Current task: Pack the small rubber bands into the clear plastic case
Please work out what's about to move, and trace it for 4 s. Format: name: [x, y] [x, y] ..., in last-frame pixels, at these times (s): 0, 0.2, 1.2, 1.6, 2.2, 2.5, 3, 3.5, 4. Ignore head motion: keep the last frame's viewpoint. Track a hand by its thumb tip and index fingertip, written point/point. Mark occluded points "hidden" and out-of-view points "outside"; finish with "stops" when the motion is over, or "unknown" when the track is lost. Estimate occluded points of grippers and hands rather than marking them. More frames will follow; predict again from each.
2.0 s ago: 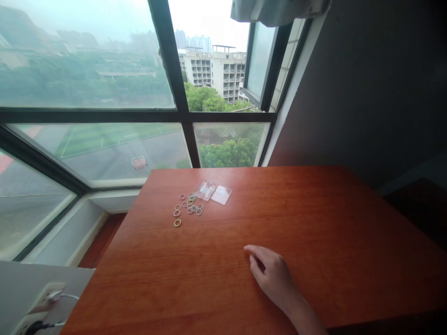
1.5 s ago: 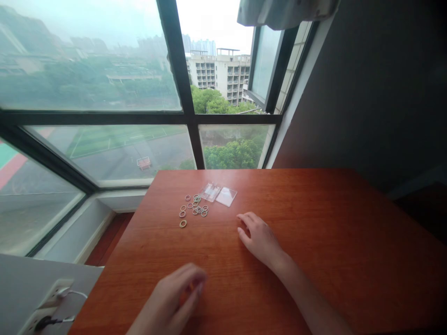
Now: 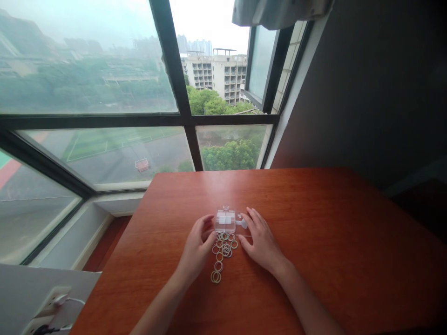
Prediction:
left hand: [216, 231]/[215, 218] [217, 223]/[220, 210] [219, 227]/[221, 217] [218, 228]/[220, 217] [217, 231]/[220, 216] [212, 227]/[215, 214] [212, 234]/[218, 234] [209, 262]/[210, 245] [224, 259]/[224, 261]
right hand: [243, 236]/[241, 215] [242, 235]/[241, 215] [241, 235]/[240, 214] [241, 235]/[239, 214] [250, 236]/[242, 214] [252, 231]/[245, 212] [250, 233]/[240, 216] [248, 231]/[241, 217] [244, 237]/[236, 222]

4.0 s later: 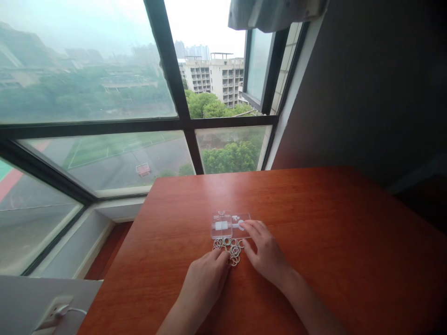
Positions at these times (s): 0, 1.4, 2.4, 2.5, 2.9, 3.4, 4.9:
bunch of small colored rubber bands: [230, 251] [227, 258] stops
left hand: [227, 264]/[228, 267] [219, 250]/[222, 254] [230, 249]/[231, 251] [226, 243]/[227, 246] [214, 220]/[216, 219] [216, 227]/[217, 226] [225, 260]/[228, 266]
right hand: [247, 241]/[238, 225] [238, 257]/[235, 259] [237, 247]/[237, 249] [237, 246]/[237, 248] [240, 246]/[238, 246] [238, 250]/[232, 250] [239, 250]/[233, 248]

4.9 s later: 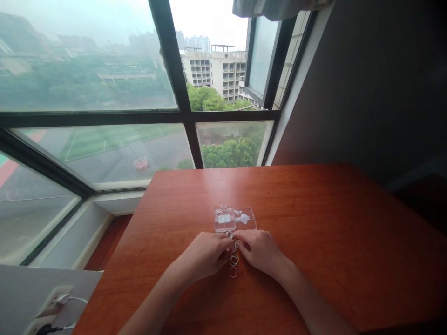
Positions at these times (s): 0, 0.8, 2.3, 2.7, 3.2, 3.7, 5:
left hand: [225, 252]/[228, 257] [216, 214]/[218, 215] [217, 214]/[217, 214] [216, 216]/[218, 216] [218, 225]/[218, 228] [223, 245]/[222, 249] [228, 243]/[229, 244]
right hand: [240, 242]/[233, 241] [239, 234]/[238, 237] [249, 230]/[245, 231] [247, 228]/[242, 233] [243, 238]/[239, 242] [242, 242]/[235, 244] [241, 241]/[239, 245]

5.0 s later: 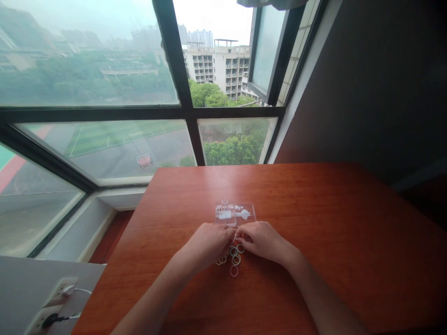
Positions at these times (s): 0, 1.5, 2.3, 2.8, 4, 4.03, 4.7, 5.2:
bunch of small colored rubber bands: [232, 254] [232, 254] [232, 254] [227, 246] [229, 241] stops
left hand: [229, 241]/[230, 242] [231, 228]/[236, 229] [213, 208]/[214, 208] [213, 242]/[215, 245] [221, 230]/[221, 233] [224, 230]/[223, 234] [233, 230]/[234, 232] [216, 211]/[217, 212]
right hand: [242, 240]/[240, 243] [241, 230]/[240, 231] [239, 232]/[236, 233] [237, 261]/[233, 255] [240, 241]/[237, 242] [240, 239]/[237, 240] [239, 229]/[239, 229] [242, 228]/[241, 230]

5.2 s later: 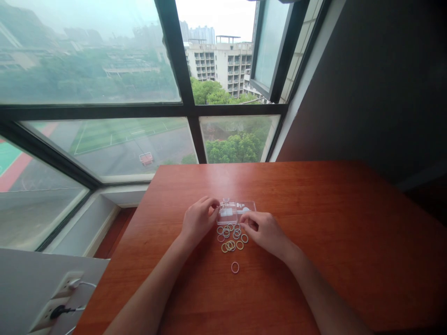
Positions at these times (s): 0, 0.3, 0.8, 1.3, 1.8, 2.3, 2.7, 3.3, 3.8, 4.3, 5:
small pink rubber band: [235, 267] [235, 267] [235, 267] [235, 267] [236, 253] stops
left hand: [218, 208]/[218, 210] [216, 207]/[216, 207] [200, 227]/[202, 230] [219, 242]/[218, 245] [218, 242]/[217, 244] [216, 243]/[216, 246] [217, 241]/[217, 243] [219, 237]/[221, 240] [218, 238]/[220, 243] [220, 241]/[219, 249] [228, 209]/[229, 209]
right hand: [243, 225]/[243, 227] [249, 234]/[242, 233] [244, 236]/[236, 234] [239, 246]/[232, 241] [237, 250]/[234, 251] [247, 240]/[245, 240] [243, 236]/[240, 238] [242, 243]/[237, 243] [244, 242]/[240, 245] [243, 239]/[238, 242] [240, 253]/[236, 255]

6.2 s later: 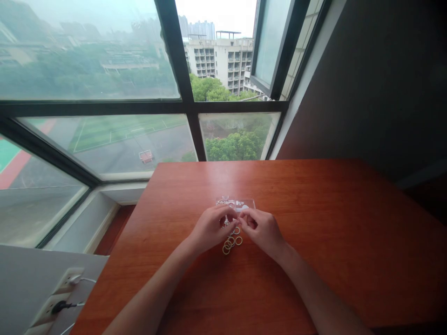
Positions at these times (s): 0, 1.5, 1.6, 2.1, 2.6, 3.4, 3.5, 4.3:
left hand: [234, 222]/[236, 223] [215, 208]/[217, 209] [215, 213]/[218, 216] [218, 229]/[219, 232] [224, 227]/[224, 230] [229, 243]/[227, 249] stops
right hand: [241, 220]/[240, 220] [236, 244]/[234, 247] [235, 244]/[234, 247] [237, 237]/[235, 240] [236, 229]/[233, 224] [239, 206]/[239, 207] [236, 203]/[236, 204] [242, 205]/[240, 205]

